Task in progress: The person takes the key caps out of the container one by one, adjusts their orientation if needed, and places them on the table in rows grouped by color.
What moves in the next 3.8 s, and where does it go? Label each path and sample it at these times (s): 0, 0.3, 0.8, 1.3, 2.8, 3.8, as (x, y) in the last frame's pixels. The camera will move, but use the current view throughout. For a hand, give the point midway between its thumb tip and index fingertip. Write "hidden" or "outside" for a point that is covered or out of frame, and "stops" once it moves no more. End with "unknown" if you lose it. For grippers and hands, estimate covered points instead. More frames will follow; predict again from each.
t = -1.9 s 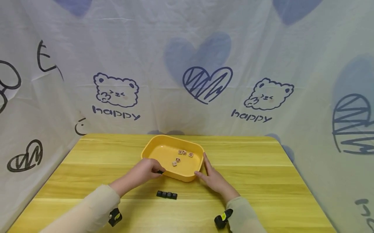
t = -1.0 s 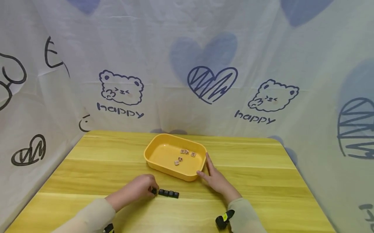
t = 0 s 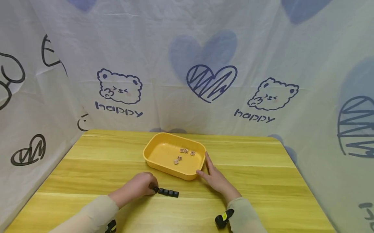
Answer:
left hand: (156, 187) (157, 188) (157, 187) (159, 187) (178, 161) (177, 157)

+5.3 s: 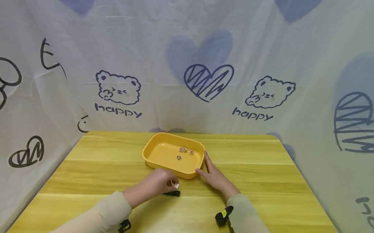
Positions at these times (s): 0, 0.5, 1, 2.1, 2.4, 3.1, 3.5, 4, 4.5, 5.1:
pale pink key cap: (176, 185) (177, 197) (177, 199) stops
pale pink key cap: (179, 157) (179, 157) (179, 157) (179, 157) (179, 157) (179, 157) (179, 157) (178, 155) (173, 154) (172, 161)
left hand: (177, 184) (177, 194) (177, 196) (178, 182) (178, 171) (179, 157) (179, 159) (178, 158) (175, 157) (173, 160)

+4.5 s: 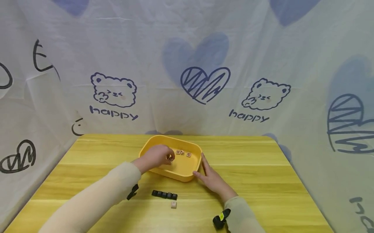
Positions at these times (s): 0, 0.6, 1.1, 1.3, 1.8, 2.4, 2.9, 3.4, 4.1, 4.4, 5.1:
pale pink key cap: (169, 157) (168, 164) (170, 175) (167, 179) (169, 195) (167, 203) (167, 203) (170, 203) stops
left hand: (172, 160) (170, 163) (171, 172) (169, 177) (169, 190) (167, 200) (167, 200) (170, 200) (175, 178) (179, 168) (179, 154)

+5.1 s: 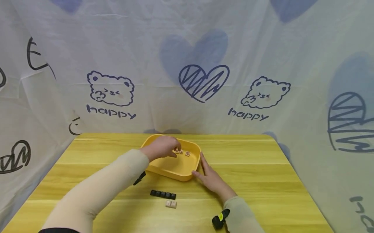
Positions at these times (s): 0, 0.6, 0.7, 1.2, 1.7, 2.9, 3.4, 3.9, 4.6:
pale pink key cap: (176, 151) (177, 151) (177, 151) (176, 153) (176, 162) (169, 164) (165, 175) (159, 188) (159, 201)
left hand: (177, 153) (178, 153) (178, 152) (177, 154) (176, 161) (172, 163) (167, 172) (161, 185) (160, 198)

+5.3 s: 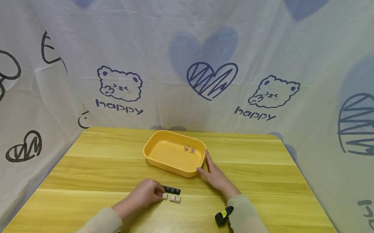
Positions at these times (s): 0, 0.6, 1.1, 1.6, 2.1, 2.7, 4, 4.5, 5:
pale pink key cap: (186, 148) (186, 148) (186, 148) (186, 148) (186, 148) (186, 148) (184, 159) (181, 160) (178, 162)
left hand: (164, 193) (166, 193) (167, 191) (173, 171) (182, 154) (184, 149) (182, 158) (183, 159) (180, 160)

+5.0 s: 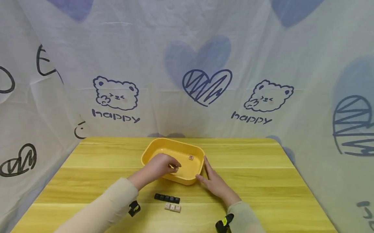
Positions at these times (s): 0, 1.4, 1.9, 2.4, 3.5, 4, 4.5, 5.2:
pale pink key cap: (176, 168) (158, 206) (160, 205) (162, 204) stops
left hand: (178, 167) (158, 203) (160, 202) (162, 201) (176, 178) (185, 165) (187, 160) (190, 160)

